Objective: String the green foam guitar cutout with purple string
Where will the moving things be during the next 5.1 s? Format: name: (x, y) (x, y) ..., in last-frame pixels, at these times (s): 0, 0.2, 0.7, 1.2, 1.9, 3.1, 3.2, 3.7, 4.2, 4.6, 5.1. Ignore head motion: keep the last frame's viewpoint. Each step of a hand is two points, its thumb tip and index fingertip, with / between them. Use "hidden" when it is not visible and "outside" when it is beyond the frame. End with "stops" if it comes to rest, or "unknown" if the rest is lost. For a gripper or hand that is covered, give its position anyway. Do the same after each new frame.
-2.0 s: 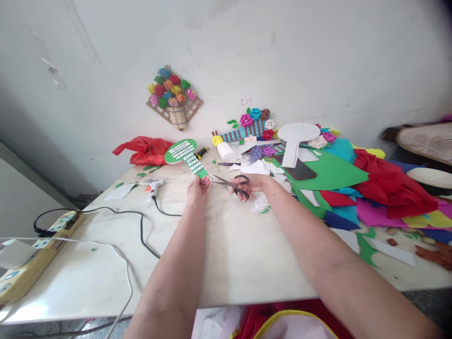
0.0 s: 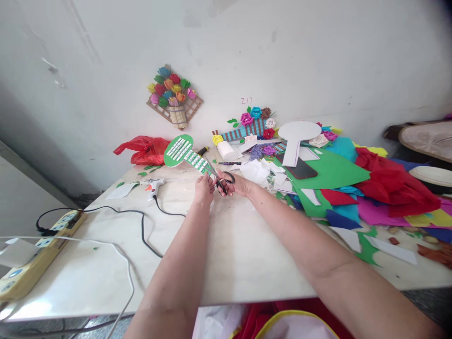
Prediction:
green foam guitar cutout: (186, 153) (187, 155) (194, 153) (198, 155) (187, 149) (198, 143) (198, 142) (203, 136) (209, 151) (202, 152) (197, 152)
black-handled scissors: (220, 180) (221, 180) (222, 179) (229, 173) (227, 175) (253, 178) (254, 179) (259, 175) stops
left hand: (209, 170)/(207, 181) (209, 171)/(207, 181) (213, 171)/(210, 178) (214, 171)/(210, 179) (207, 170)/(205, 178) (216, 174)/(216, 179) (216, 174)/(216, 179) (221, 175)/(219, 179) (225, 178)/(223, 185) (225, 180)/(218, 188) (225, 179)/(218, 176)
right hand: (217, 171)/(216, 184) (217, 170)/(216, 182) (217, 171)/(216, 182) (223, 163)/(224, 172) (228, 183)/(226, 175) (255, 178)/(254, 172) (255, 177)/(254, 172) (224, 167)/(222, 173) (224, 175)/(224, 177) stops

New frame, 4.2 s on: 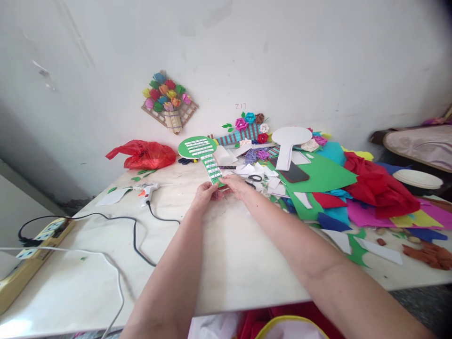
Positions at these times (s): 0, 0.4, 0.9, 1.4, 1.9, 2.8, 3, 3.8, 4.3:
green foam guitar cutout: (203, 155) (196, 157) (192, 156) (187, 159) (190, 157) (195, 148) (195, 152) (191, 169) (191, 170)
left hand: (219, 182)/(217, 189) (220, 184)/(213, 193) (220, 184)/(213, 181) (206, 179)/(211, 178) (210, 179)/(218, 180) (210, 182)/(211, 184) (213, 183)/(214, 185) (209, 181)/(209, 183) (203, 179)/(206, 181)
right hand: (219, 179)/(219, 181) (219, 180)/(219, 181) (218, 181)/(218, 182) (217, 181)/(217, 183) (218, 179)/(217, 180) (221, 175)/(220, 176) (219, 177)/(218, 178) (212, 190)/(210, 177) (214, 178)/(213, 181)

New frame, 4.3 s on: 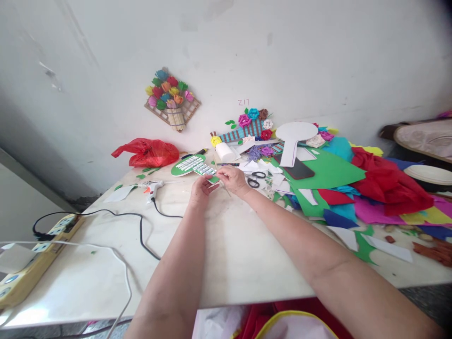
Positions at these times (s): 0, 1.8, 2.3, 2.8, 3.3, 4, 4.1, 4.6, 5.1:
right hand: (217, 175)/(216, 178) (265, 146)/(262, 149) (226, 194)/(225, 189) (234, 190)/(231, 185) (232, 188)/(229, 185) (224, 189)/(224, 193) (226, 191)/(224, 195) (219, 192)/(219, 196) (218, 195)/(218, 198)

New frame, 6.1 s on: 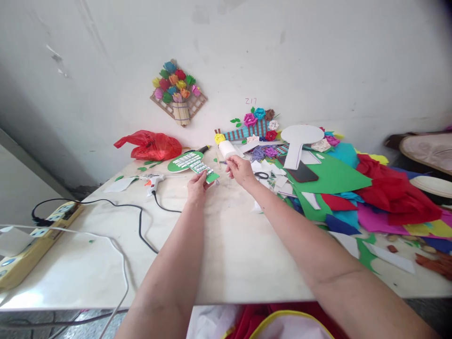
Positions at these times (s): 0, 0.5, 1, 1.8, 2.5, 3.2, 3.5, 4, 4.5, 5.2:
green foam guitar cutout: (193, 164) (193, 164) (193, 164) (204, 163) (207, 164) (208, 164) (209, 164) (209, 163) (211, 164) (208, 160)
thin purple string: (224, 168) (224, 180) (225, 180) (225, 167) (224, 170) (223, 173) (222, 174) (222, 175) (223, 173) (222, 181)
left hand: (207, 171)/(207, 172) (208, 171)/(208, 172) (209, 172)/(208, 173) (220, 176)/(220, 174) (219, 177)/(220, 177) (220, 178)/(221, 177) (221, 178)/(221, 178) (221, 177)/(221, 179) (222, 177)/(222, 179) (210, 171)/(212, 170)
right hand: (228, 161)/(225, 163) (226, 180)/(228, 185) (227, 181)/(226, 185) (224, 165)/(224, 168) (219, 174)/(219, 177) (219, 177)/(220, 180) (220, 176)/(219, 177) (220, 181)/(221, 182) (220, 174)/(223, 178) (225, 185)/(224, 187)

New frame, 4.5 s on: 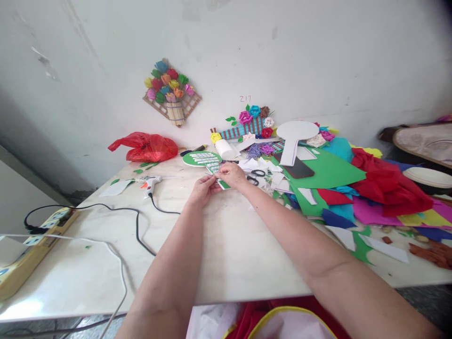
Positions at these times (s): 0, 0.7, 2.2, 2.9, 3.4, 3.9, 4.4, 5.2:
green foam guitar cutout: (206, 164) (204, 160) (205, 163) (206, 162) (206, 163) (206, 164) (206, 164) (197, 170)
left hand: (218, 177)/(218, 178) (206, 171)/(208, 170) (213, 174)/(214, 174) (218, 174)/(219, 176) (214, 169)/(215, 173) (217, 172)/(217, 174) (216, 170)/(217, 171) (219, 168)/(218, 172)
right hand: (216, 174)/(220, 178) (221, 184)/(220, 186) (217, 170)/(218, 169) (219, 174)/(217, 173) (220, 175)/(220, 175) (218, 177)/(220, 178) (220, 174)/(222, 178) (219, 179)/(222, 180)

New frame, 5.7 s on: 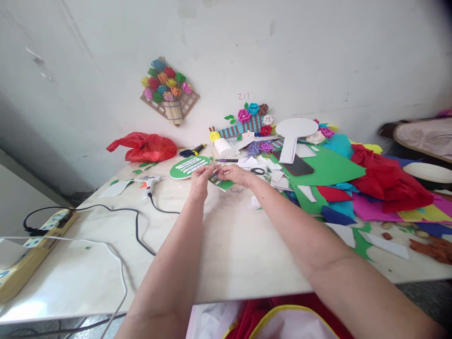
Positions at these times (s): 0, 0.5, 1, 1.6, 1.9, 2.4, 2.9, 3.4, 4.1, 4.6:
thin purple string: (218, 172) (217, 170) (217, 170) (217, 170) (217, 170) (217, 171) (216, 170) (216, 170) (220, 164) (220, 162)
right hand: (217, 179)/(222, 180) (216, 179)/(220, 180) (215, 179)/(219, 180) (216, 179)/(219, 180) (216, 179)/(219, 180) (216, 179)/(219, 180) (217, 179)/(218, 181) (216, 179)/(217, 180) (220, 168)/(221, 173) (222, 158)/(222, 160)

